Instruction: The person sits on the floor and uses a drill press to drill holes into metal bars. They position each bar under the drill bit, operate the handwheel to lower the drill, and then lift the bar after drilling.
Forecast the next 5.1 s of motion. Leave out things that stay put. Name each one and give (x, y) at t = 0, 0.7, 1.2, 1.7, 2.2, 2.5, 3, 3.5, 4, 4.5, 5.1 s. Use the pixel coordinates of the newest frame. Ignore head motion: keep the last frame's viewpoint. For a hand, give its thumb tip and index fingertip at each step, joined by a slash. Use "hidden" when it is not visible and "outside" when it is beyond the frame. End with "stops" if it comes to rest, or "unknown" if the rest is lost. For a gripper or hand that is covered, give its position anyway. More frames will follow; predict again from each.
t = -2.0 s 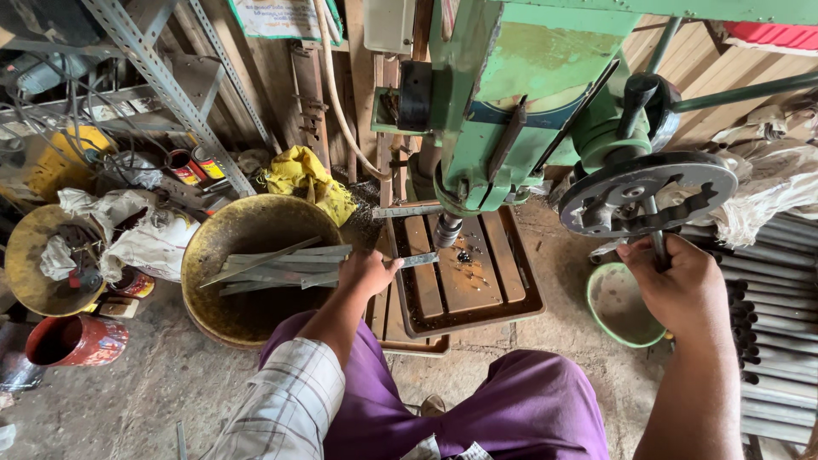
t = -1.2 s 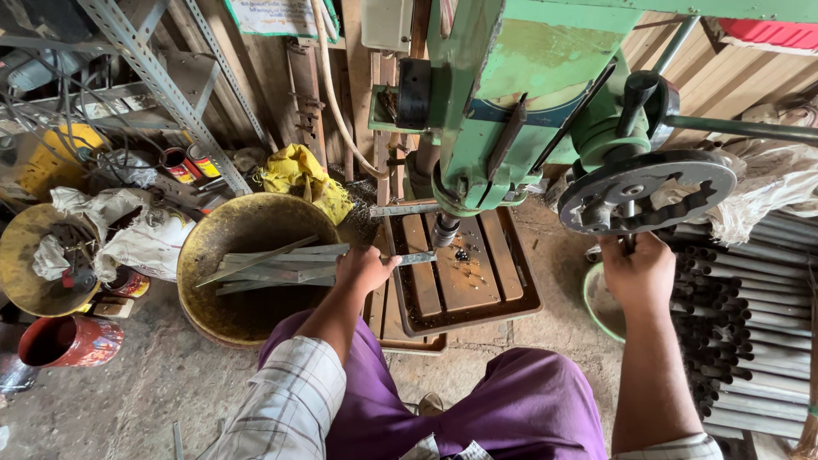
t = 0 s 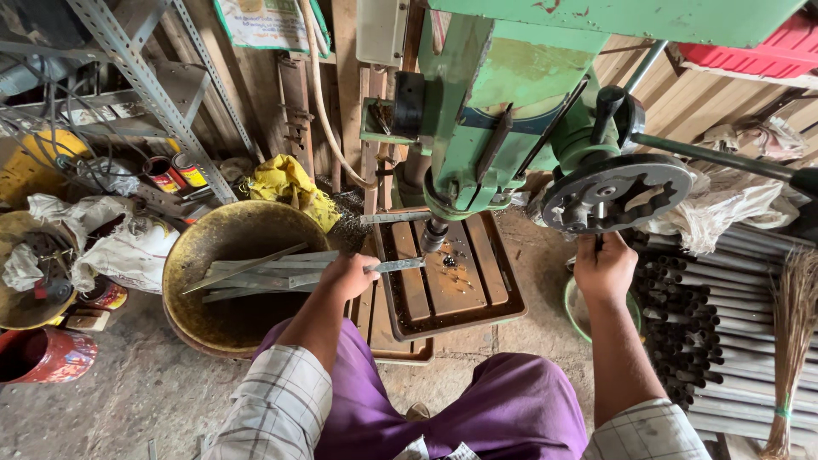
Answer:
flat metal bar: (381, 267) (380, 266) (380, 264) (368, 280) hidden hidden hidden hidden hidden hidden hidden
drill press feed handle: (599, 217) (596, 220) (590, 224) (618, 208) (626, 203) (631, 215) (648, 239) (622, 216) (617, 213) (613, 212) (599, 211)
left hand: (377, 274)/(379, 264) (376, 273)/(378, 263) (377, 270)/(378, 261) (367, 285)/(367, 278) (204, 360)/(198, 356) (223, 302)/(221, 300) (273, 289)/(280, 282) (374, 272)/(377, 260) (390, 266)/(392, 257) stops
right hand: (584, 226)/(588, 233) (585, 226)/(584, 239) (583, 229)/(578, 231) (612, 243)/(623, 243) (609, 243)/(612, 242) (602, 249)/(613, 258) (607, 260)/(618, 272) (590, 252)/(609, 252) (586, 247)/(601, 248) (582, 245)/(599, 246) (583, 229)/(592, 230)

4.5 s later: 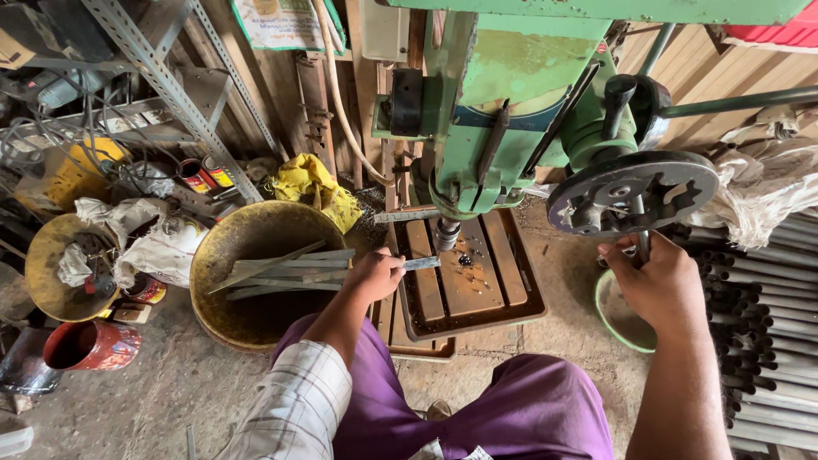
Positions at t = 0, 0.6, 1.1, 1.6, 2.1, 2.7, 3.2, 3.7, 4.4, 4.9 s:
flat metal bar: (403, 264) (403, 265) (395, 267) (394, 267) (394, 268) (393, 271) (392, 283) (364, 257) (389, 276) (395, 266)
drill press feed handle: (639, 216) (624, 214) (621, 212) (620, 213) (618, 213) (615, 214) (653, 210) (644, 213) stops
left hand: (402, 270)/(404, 261) (404, 271)/(405, 259) (394, 275)/(392, 263) (392, 274)/(393, 263) (392, 273)/(392, 263) (391, 277)/(391, 276) (391, 296)/(387, 292) (367, 244)/(372, 246) (393, 274)/(374, 274) (399, 266)/(382, 268)
right hand: (604, 251)/(623, 252) (605, 233)/(615, 234) (608, 228)/(615, 238) (607, 230)/(611, 228) (605, 227)/(608, 233) (601, 226)/(604, 241) (630, 253)/(638, 257) (614, 256)/(629, 260) (609, 254)/(625, 257) (605, 252)/(622, 253)

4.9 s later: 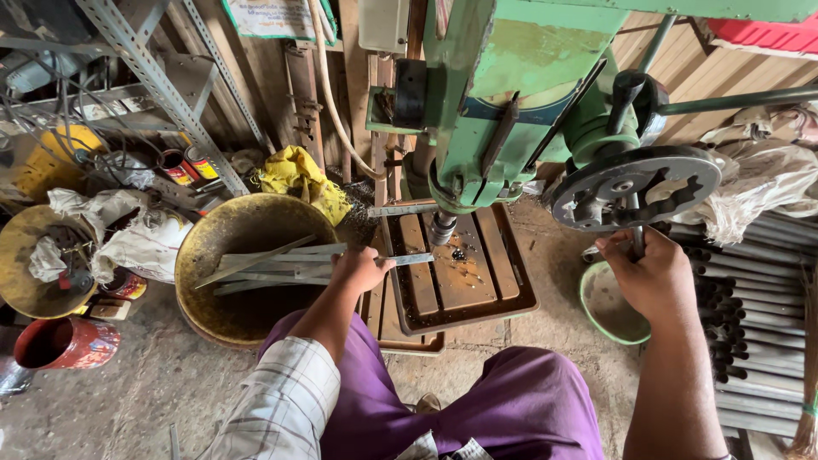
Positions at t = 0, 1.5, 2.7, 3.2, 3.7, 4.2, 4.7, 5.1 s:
drill press feed handle: (634, 211) (620, 212) (615, 211) (611, 212) (647, 206) (640, 210) (631, 223) (653, 239)
left hand: (394, 261)/(377, 263) (395, 262)/(378, 264) (383, 268)/(382, 266) (383, 265)/(384, 258) (386, 270)/(387, 265) (273, 343)/(265, 327) (262, 296)/(267, 282) (279, 281)/(286, 273)
right hand: (601, 247)/(617, 248) (601, 228)/(601, 250) (597, 224)/(603, 249) (594, 224)/(596, 242) (631, 246)/(638, 273) (620, 254)/(630, 278) (614, 256)/(612, 280) (611, 262)/(613, 278)

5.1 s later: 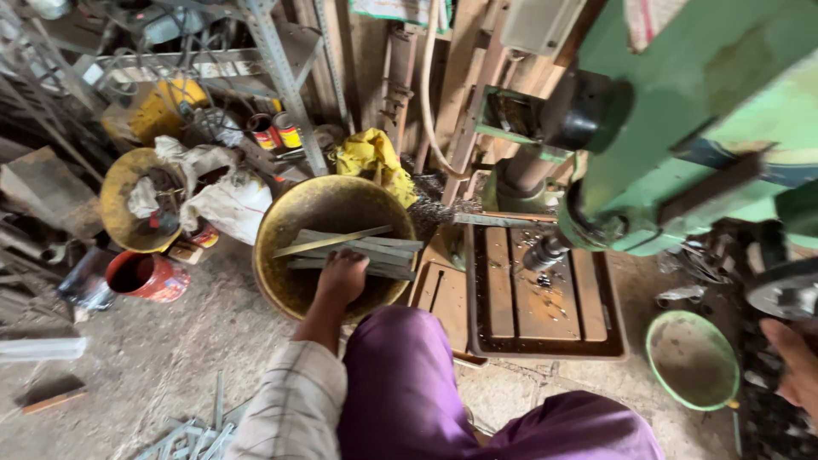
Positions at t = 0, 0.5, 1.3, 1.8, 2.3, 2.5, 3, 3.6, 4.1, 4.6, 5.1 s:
flat metal bar: hidden (470, 270) (481, 265) (481, 267) (480, 266) (481, 266) (477, 266) (477, 266) (479, 265) (474, 267) (449, 265)
drill press feed handle: (808, 307) (811, 278) (799, 275) (780, 272) (757, 264) (757, 265) (755, 261) (750, 262) (742, 257) (732, 256) outside
left hand: (360, 267)/(366, 260) (474, 268)/(463, 265) (484, 265)/(475, 266) (485, 266)/(473, 267) (482, 266)/(472, 269) (483, 266)/(472, 267) (479, 270)/(470, 269) (479, 269)/(473, 267) (479, 268)/(473, 263) (478, 269)/(471, 265) (452, 269)/(457, 266)
right hand: (745, 321)/(743, 338) (768, 309)/(766, 325) (753, 301)/(761, 326) (737, 293)/(742, 312) (720, 276)/(734, 309) (724, 275)/(735, 306) (728, 272)/(734, 301) (726, 268)/(727, 293) (724, 266)/(725, 282) (707, 261)/(714, 270) (788, 306)/(795, 318)

